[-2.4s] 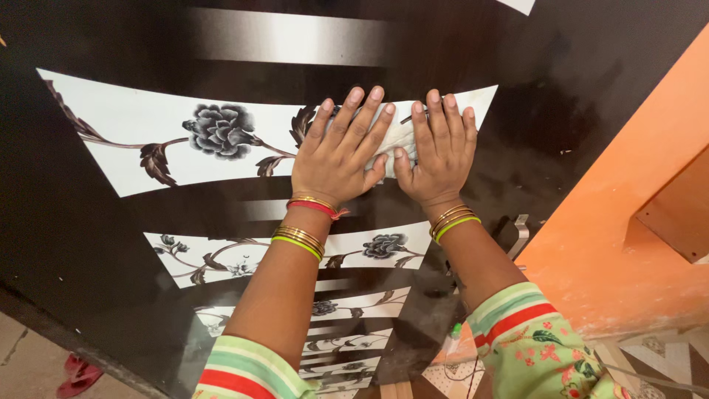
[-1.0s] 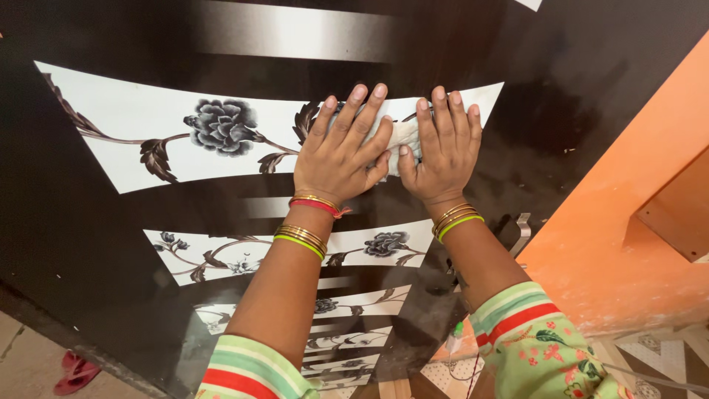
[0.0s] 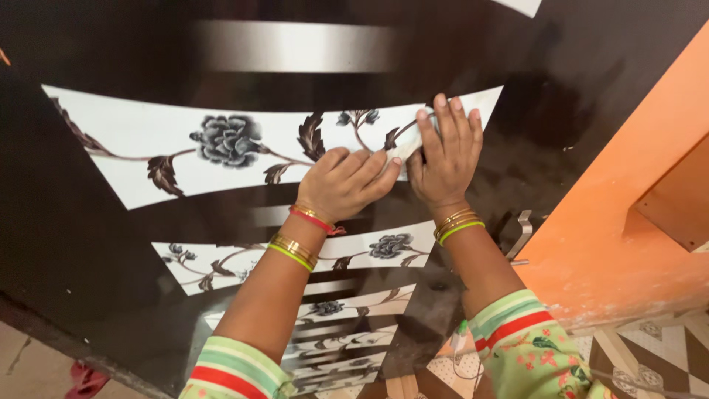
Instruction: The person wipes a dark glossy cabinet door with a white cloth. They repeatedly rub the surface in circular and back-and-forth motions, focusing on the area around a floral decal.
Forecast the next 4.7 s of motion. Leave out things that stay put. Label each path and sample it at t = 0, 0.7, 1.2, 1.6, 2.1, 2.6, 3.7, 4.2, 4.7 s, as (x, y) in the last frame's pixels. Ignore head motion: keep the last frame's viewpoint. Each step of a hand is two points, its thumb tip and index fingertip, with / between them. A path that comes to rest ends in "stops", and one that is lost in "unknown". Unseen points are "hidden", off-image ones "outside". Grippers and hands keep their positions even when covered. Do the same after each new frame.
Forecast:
white cloth: (408, 146) (450, 193) (464, 133) (466, 39) (450, 154) (402, 250) (385, 210) (379, 203) (332, 81)
left hand: (382, 174)/(396, 160) (398, 177)/(378, 177) (487, 201)/(463, 145) (472, 126)/(470, 44) (442, 205)/(447, 152) (394, 286)/(394, 249) (374, 251)/(379, 206) (364, 240)/(370, 198) (318, 155)/(319, 84)
right hand: (420, 144)/(423, 109) (483, 143)/(494, 146) (510, 116)/(504, 103) (495, 71)/(500, 35) (465, 180)/(467, 150) (393, 283)/(404, 250) (368, 247)/(390, 209) (356, 235)/(381, 196) (308, 154)/(341, 86)

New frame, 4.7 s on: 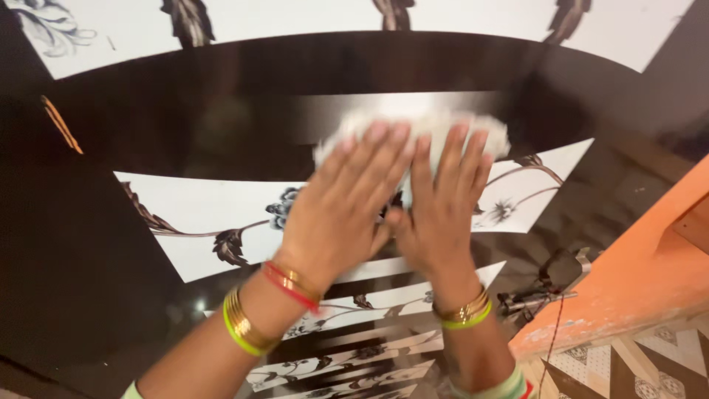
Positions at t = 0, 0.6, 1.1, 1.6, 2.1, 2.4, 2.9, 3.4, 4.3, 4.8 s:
white cloth: (415, 139) (364, 298) (371, 48) (461, 110) (560, 143) (472, 261) (521, 137) (519, 89) (529, 144) (366, 89)
left hand: (396, 212)/(404, 143) (348, 333)/(354, 291) (364, 135)/(355, 52) (457, 180)/(450, 117) (530, 199)/(560, 143) (456, 301)/(469, 261) (501, 203)/(512, 133) (494, 164)/(512, 86) (499, 201)/(529, 139) (353, 161)/(348, 92)
right hand: (391, 213)/(423, 142) (346, 330)/(368, 288) (354, 139)/(378, 45) (452, 184)/(464, 107) (518, 195)/(561, 149) (448, 297)/(478, 263) (499, 185)/(524, 128) (491, 152)/(524, 85) (504, 188)/(537, 142) (346, 172)/(371, 82)

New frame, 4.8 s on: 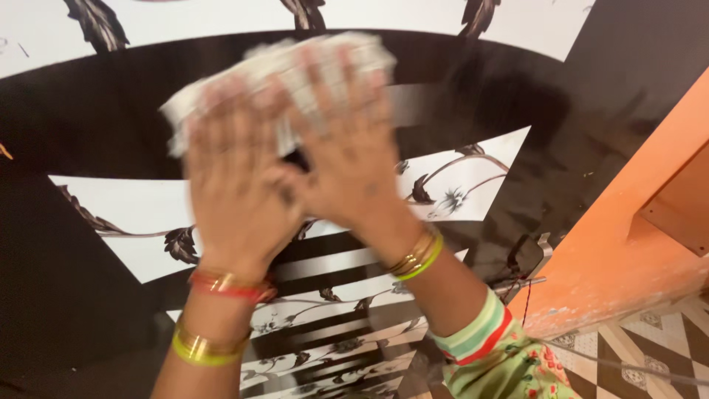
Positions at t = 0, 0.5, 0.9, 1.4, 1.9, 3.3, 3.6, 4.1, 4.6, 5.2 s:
white cloth: (279, 86) (428, 36) (514, 154) (288, 174) (467, 160) (469, 216) (452, 226) (241, 260) (446, 237) (359, 266)
left hand: (279, 159)/(262, 90) (410, 117)/(411, 49) (497, 190)/(533, 146) (326, 218)/(269, 183) (452, 215)/(455, 168) (448, 256)/(464, 218) (432, 259)/(450, 222) (303, 285)/(283, 267) (444, 281)/(438, 244) (352, 300)/(347, 273)
right hand: (266, 171)/(283, 80) (405, 108)/(436, 40) (496, 181)/(534, 147) (274, 235)/(269, 170) (452, 204)/(475, 155) (454, 243)/(481, 208) (436, 250)/(470, 216) (233, 300)/(216, 262) (431, 261)/(454, 223) (335, 293)/(366, 253)

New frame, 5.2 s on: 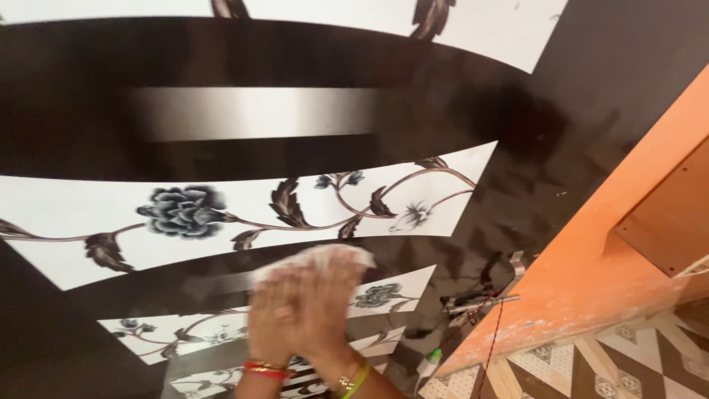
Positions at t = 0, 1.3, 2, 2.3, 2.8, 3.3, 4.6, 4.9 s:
white cloth: (314, 264) (395, 218) (301, 109) (486, 155) (498, 170) (281, 49) (470, 203) (452, 114)
left hand: (307, 297)/(303, 269) (365, 264)/(371, 233) (334, 180)/(291, 124) (443, 207)/(474, 156) (447, 216)/(487, 169) (278, 167)/(265, 72) (418, 249)/(466, 201) (403, 172)/(437, 116)
right hand: (280, 292)/(316, 253) (364, 246)/(409, 207) (273, 183)/(289, 105) (452, 188)/(497, 146) (455, 191)/(506, 161) (240, 136)/(278, 38) (437, 227)/(482, 197) (404, 154)/(466, 103)

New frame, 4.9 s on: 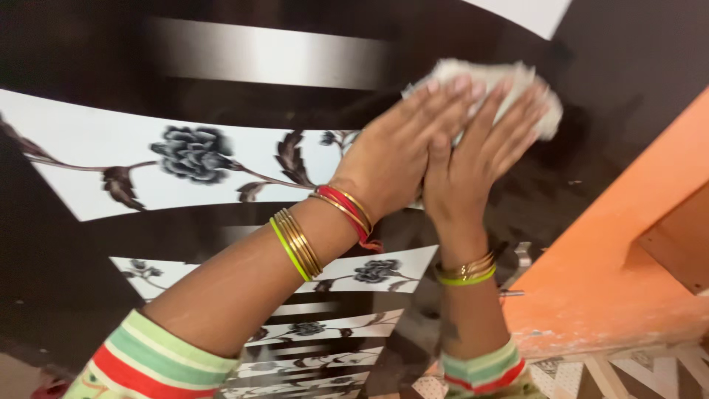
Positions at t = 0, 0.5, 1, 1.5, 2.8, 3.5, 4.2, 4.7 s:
white cloth: (485, 98) (199, 149) (336, 109) (511, 214) (306, 155) (541, 213) (357, 140) (198, 232)
left hand: (431, 157)/(469, 100) (261, 216)/(192, 178) (356, 180)/(320, 128) (473, 246)/(502, 208) (360, 210)/(295, 177) (501, 247)/(540, 212) (321, 198)/(331, 152) (272, 254)/(214, 231)
right hand: (434, 137)/(500, 87) (177, 240)/(156, 163) (313, 180)/(325, 108) (488, 232)/(528, 205) (281, 212)/(278, 159) (520, 225)/(560, 208) (305, 181)/(363, 129) (195, 275)/(170, 233)

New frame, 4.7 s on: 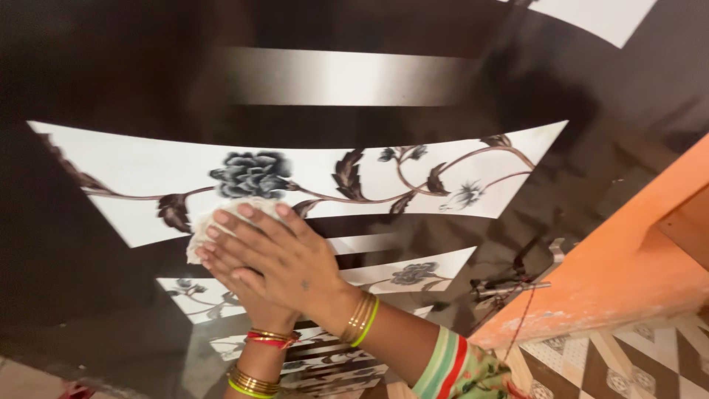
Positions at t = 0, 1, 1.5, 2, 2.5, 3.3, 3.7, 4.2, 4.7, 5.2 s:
white cloth: (233, 224) (491, 242) (321, 186) (293, 256) (439, 215) (437, 239) (280, 260) (392, 149) (560, 198) (538, 4)
left hand: (303, 244)/(248, 222) (463, 272)/(488, 238) (325, 234)/(303, 200) (331, 278)/(308, 255) (433, 261)/(430, 227) (405, 277)/(418, 247) (312, 289)/(279, 261) (391, 208)/(376, 162) (510, 234)/(544, 198) (491, 109)/(518, 9)
right hand: (233, 268)/(210, 227) (469, 254)/(514, 231) (285, 226)/(312, 173) (277, 289)/(273, 251) (416, 245)/(451, 202) (408, 265)/(450, 234) (261, 302)/(252, 266) (360, 203)/(396, 142) (531, 213)/(575, 191) (465, 58)/outside

